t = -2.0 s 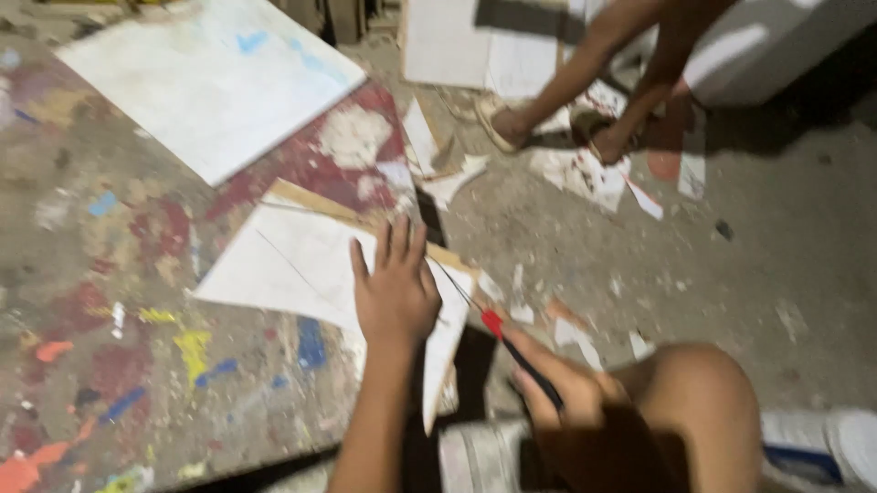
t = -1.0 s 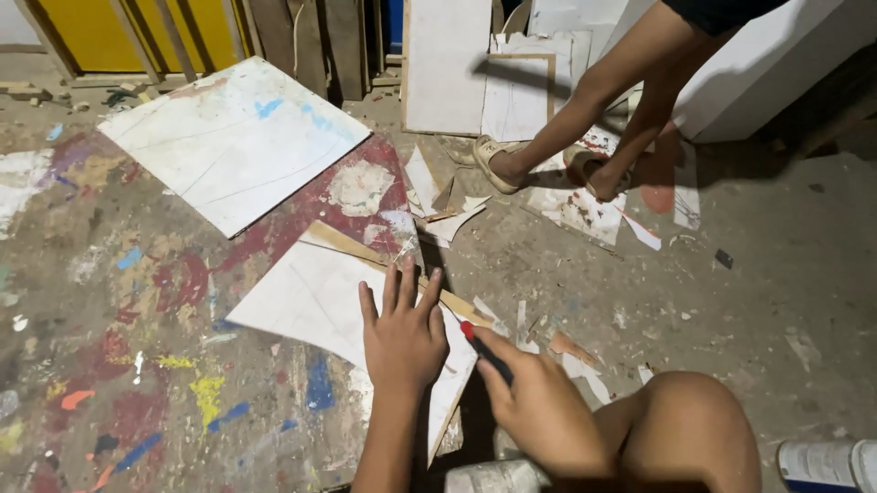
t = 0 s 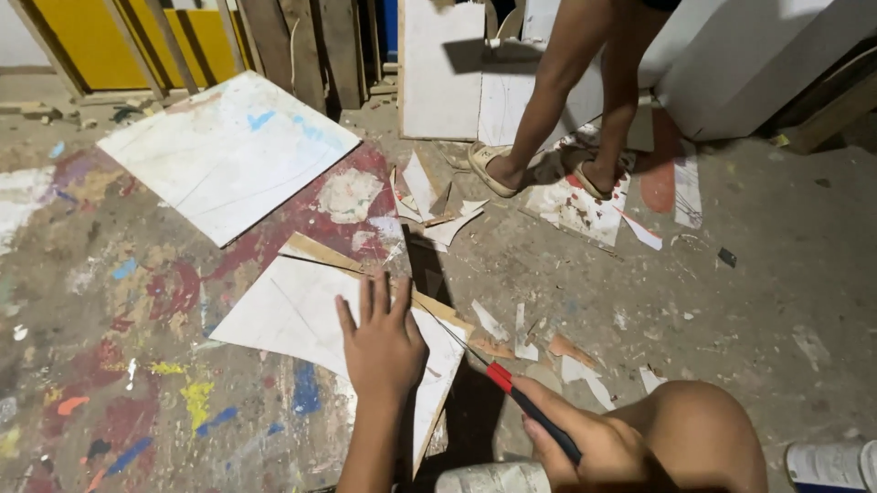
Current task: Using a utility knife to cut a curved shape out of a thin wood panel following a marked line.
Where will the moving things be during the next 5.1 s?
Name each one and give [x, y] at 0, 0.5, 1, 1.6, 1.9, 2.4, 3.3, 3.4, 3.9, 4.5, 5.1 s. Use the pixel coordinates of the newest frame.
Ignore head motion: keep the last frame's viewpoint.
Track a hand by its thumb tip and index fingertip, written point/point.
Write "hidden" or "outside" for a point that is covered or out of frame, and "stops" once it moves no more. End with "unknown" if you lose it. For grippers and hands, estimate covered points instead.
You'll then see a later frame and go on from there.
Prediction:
small hand saw with red and black handle: [499, 377] [487, 381] [463, 361] [478, 353] [529, 404] [532, 413] [485, 388] [483, 389] [500, 403] [533, 434] [488, 392]
curved white wood panel with brown edge: [340, 315] [339, 318] [332, 332] [336, 318] stops
right hand: [537, 430]/[520, 378] [518, 433]/[503, 388] [484, 403]/[471, 359] [513, 400]/[500, 357] [578, 472]/[551, 420] [557, 456]/[531, 416] [515, 446]/[499, 391] [518, 448]/[492, 390] [524, 450]/[509, 399] [560, 481]/[534, 426] [513, 429]/[496, 383]

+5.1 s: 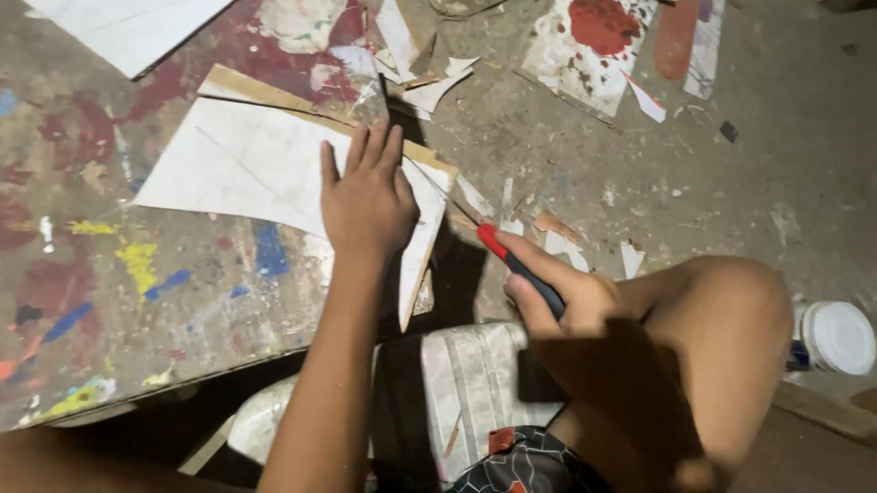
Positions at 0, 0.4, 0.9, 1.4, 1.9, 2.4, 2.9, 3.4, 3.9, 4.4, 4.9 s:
small hand saw with red and black handle: [491, 241] [500, 246] [490, 237] [536, 268] [491, 247] [497, 234] [479, 239] [534, 256] [487, 235] [540, 257] [530, 270]
curved white wood panel with brown edge: [300, 164] [303, 164] [302, 166] [300, 155] [303, 155] [298, 185] [295, 181] [294, 178] [296, 182] [294, 178] [297, 187]
left hand: [402, 172]/[398, 127] [402, 170]/[397, 127] [401, 167]/[397, 125] [401, 167]/[398, 126] [405, 166]/[400, 123] [400, 191]/[389, 137] [411, 180]/[401, 130] [409, 179]/[395, 131] [410, 184]/[397, 131] [403, 180]/[391, 129] [404, 179]/[397, 130]
right hand: [519, 280]/[500, 232] [531, 290]/[505, 248] [519, 280]/[496, 233] [547, 301]/[519, 263] [508, 280]/[491, 236] [520, 267]/[495, 215] [503, 280]/[486, 228] [579, 295]/[548, 246] [518, 279]/[504, 226] [590, 315]/[547, 251] [576, 324]/[531, 267]

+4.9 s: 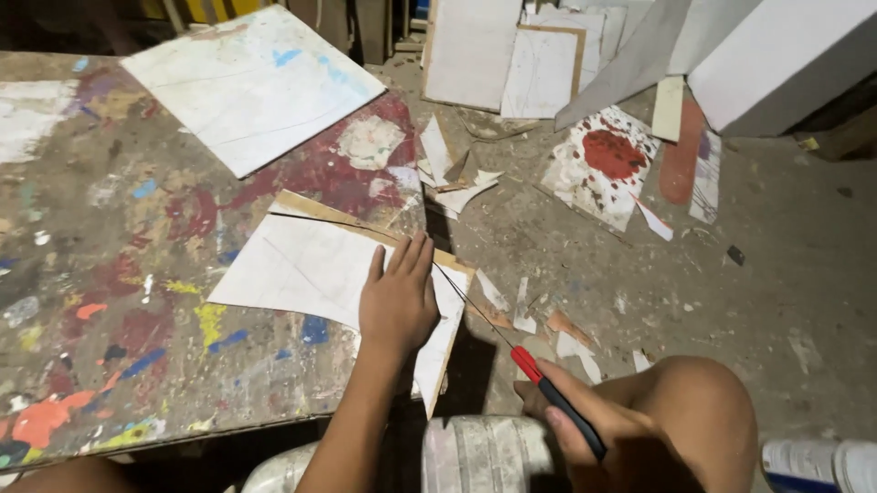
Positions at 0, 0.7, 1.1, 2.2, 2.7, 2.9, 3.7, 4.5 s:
small hand saw with red and black handle: [526, 363] [493, 333] [480, 309] [535, 381] [528, 372] [508, 356] [516, 352] [502, 333]
right hand: [562, 413]/[528, 360] [506, 373]/[493, 328] [499, 337]/[486, 304] [571, 430]/[556, 381] [535, 414]/[514, 375] [533, 405]/[513, 363] [503, 422]/[482, 416] [535, 384]/[514, 320]

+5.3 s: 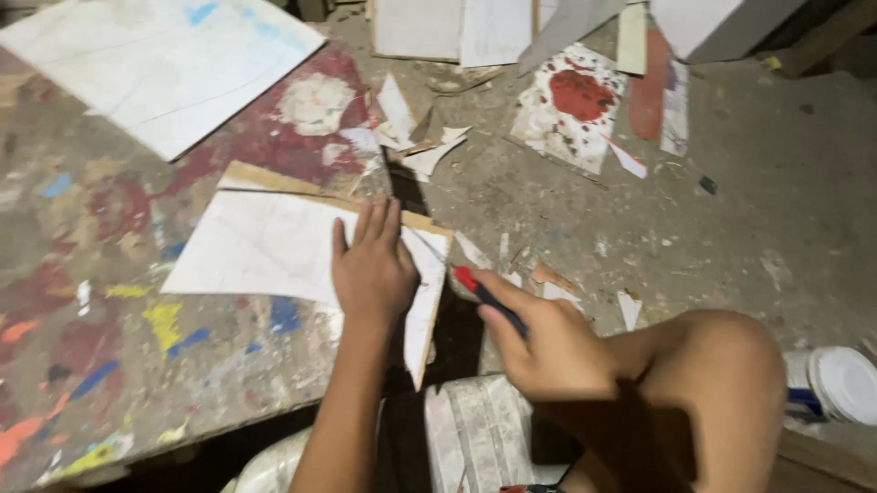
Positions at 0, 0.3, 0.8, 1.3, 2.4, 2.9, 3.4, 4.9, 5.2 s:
small hand saw with red and black handle: [466, 279] [523, 312] [442, 256] [476, 279] [440, 253] [445, 269] hidden [487, 301] [531, 343]
curved white wood panel with brown edge: [311, 251] [311, 246] [313, 250] [308, 250] [321, 242] [329, 246] [329, 241] [315, 251] [313, 259]
right hand: [492, 311]/[479, 271] [555, 347]/[532, 301] [455, 282]/[445, 244] [497, 299]/[479, 263] [450, 279]/[446, 251] [456, 298]/[446, 267] unknown

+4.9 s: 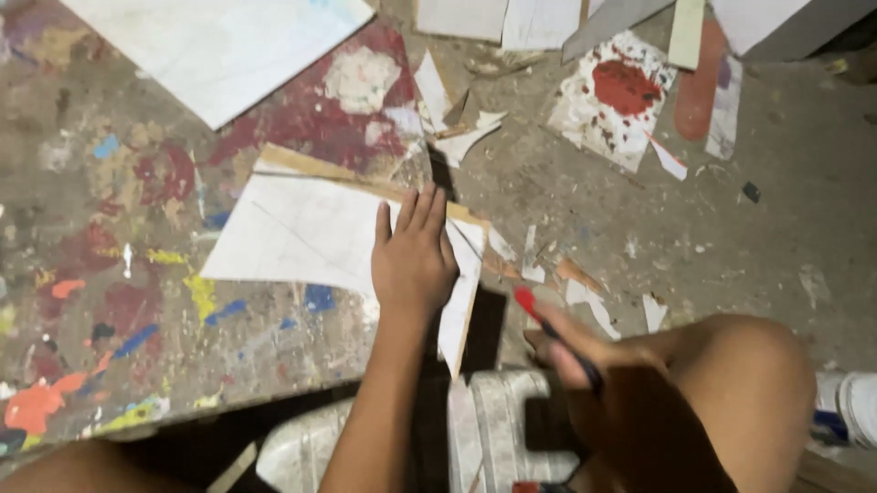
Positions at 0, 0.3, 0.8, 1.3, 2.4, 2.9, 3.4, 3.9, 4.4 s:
small hand saw with red and black handle: [528, 301] [572, 349] [521, 297] [527, 306] [507, 291] [508, 293] [502, 292] [486, 277] [472, 268]
right hand: [559, 354]/[533, 306] [606, 385]/[574, 338] [553, 339]/[530, 299] [570, 351]/[540, 300] [527, 335]/[511, 289] [528, 338]/[513, 288] [523, 347]/[511, 292] [501, 317]/[487, 267] [486, 300]/[476, 265]

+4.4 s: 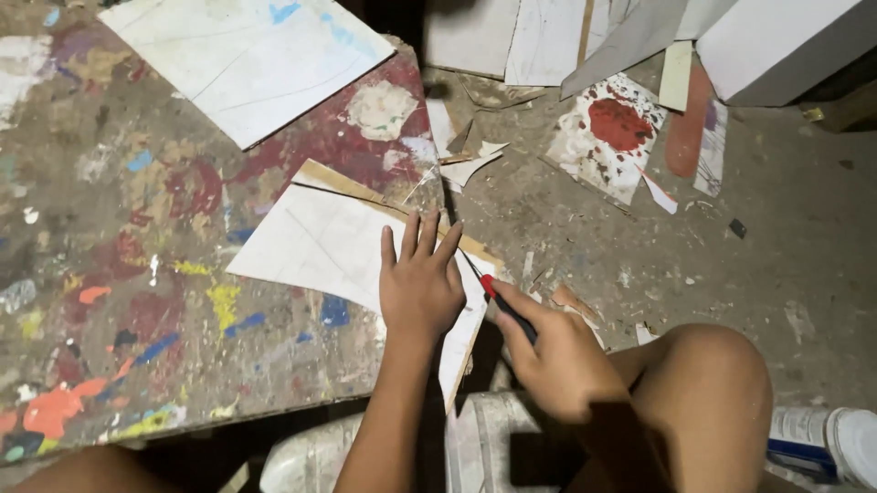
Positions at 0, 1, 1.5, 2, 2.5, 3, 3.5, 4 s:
small hand saw with red and black handle: [489, 286] [538, 325] [529, 314] [552, 337] [543, 342] [535, 339] [548, 355] [569, 371]
left hand: [454, 259]/[459, 220] [457, 250]/[444, 210] [459, 261]/[460, 216] stops
right hand: [502, 317]/[492, 284] [564, 364]/[553, 320] [555, 358]/[537, 316] [581, 383]/[574, 332] [574, 392]/[555, 346] [564, 379]/[548, 334] [580, 399]/[559, 355] [577, 386]/[553, 337]

